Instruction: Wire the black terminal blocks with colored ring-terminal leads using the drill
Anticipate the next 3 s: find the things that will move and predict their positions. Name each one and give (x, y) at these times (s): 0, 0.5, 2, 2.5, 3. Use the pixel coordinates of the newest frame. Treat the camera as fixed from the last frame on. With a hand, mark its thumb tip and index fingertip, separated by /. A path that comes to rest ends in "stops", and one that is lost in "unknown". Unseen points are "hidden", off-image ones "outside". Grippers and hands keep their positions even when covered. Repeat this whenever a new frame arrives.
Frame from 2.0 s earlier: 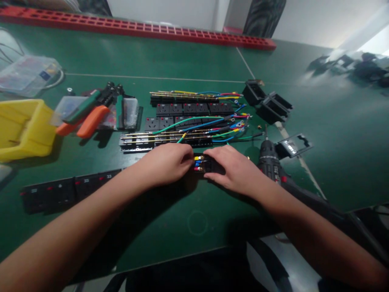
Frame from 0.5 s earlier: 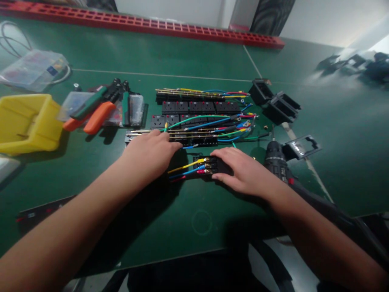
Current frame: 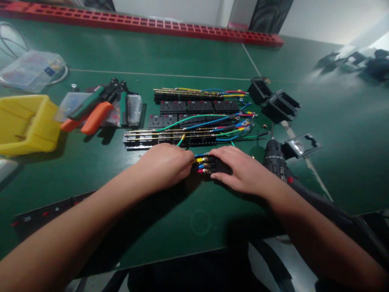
black cordless drill: (280, 170) (280, 170) (340, 182) (313, 212) (287, 240)
black terminal block with colored leads: (214, 165) (214, 166) (207, 150) (207, 151) hidden
long black socket strip: (67, 206) (73, 205) (65, 213) (61, 213) (69, 211)
left hand: (190, 166)/(184, 168) (196, 161)/(186, 166) (193, 161)/(190, 143) (191, 163)/(193, 141) (229, 215)/(240, 186)
right hand: (211, 176)/(207, 157) (210, 176)/(207, 157) (320, 201)/(302, 191) unknown

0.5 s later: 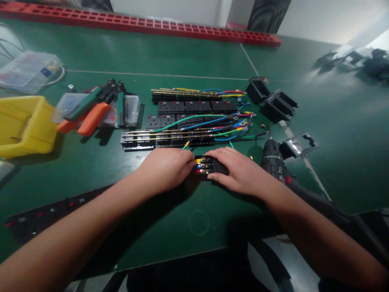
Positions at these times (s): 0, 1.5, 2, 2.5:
black cordless drill: (278, 170) (337, 181) (311, 211) (284, 240)
black terminal block with colored leads: (211, 165) (205, 150) (205, 151) hidden
long black socket strip: (68, 208) (61, 215) (56, 215) (62, 214)
left hand: (194, 161)/(184, 167) (191, 161)/(188, 143) (189, 163)/(191, 141) (226, 215)/(237, 186)
right hand: (208, 177)/(204, 157) (318, 201)/(300, 190) unknown

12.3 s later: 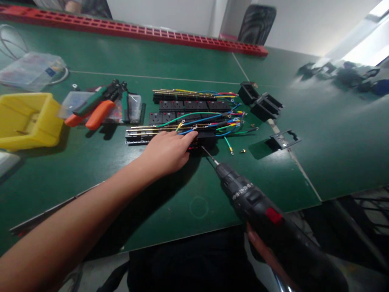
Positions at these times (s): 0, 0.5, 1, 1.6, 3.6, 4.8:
black cordless drill: hidden hidden (273, 182) hidden (259, 176) (320, 189)
black terminal block with colored leads: (204, 141) (205, 144) (204, 142) (213, 150) (212, 161) (206, 153)
long black socket strip: (64, 204) (62, 201) (81, 191) (89, 186) (87, 184) (77, 191)
left hand: (188, 152)/(195, 133) (189, 155)/(187, 139) (183, 150)/(183, 146) (189, 158)/(187, 157) (200, 169)/(198, 150) (194, 163)/(192, 147)

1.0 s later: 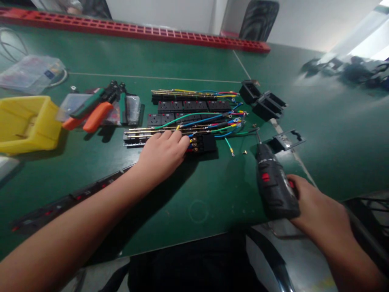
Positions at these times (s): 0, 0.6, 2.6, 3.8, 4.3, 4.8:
black cordless drill: (275, 185) hidden (261, 178) (326, 194) (338, 205) (352, 218)
black terminal block with colored leads: (203, 144) (213, 152) (211, 163) (206, 155) stops
long black socket strip: (76, 197) (84, 192) (82, 190) (71, 197) stops
left hand: (182, 152)/(182, 148) (188, 160)/(186, 159) (199, 172)/(197, 152) (193, 166)/(191, 149) (194, 169)/(195, 139) (196, 169)/(199, 143)
right hand: (276, 194)/(280, 179) (236, 174)/(233, 146) (272, 191)/(268, 176) (320, 193)/(290, 194) unknown

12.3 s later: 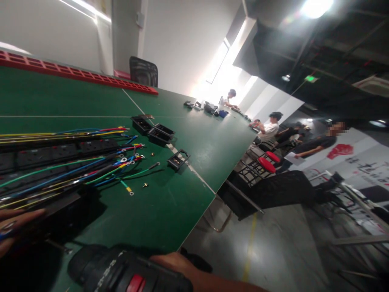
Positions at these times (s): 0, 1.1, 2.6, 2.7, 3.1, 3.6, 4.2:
black cordless drill: (134, 275) hidden hidden hidden hidden hidden (176, 201)
black terminal block with colored leads: hidden (60, 213) (59, 214) (59, 214) (58, 215) (68, 230) (71, 225)

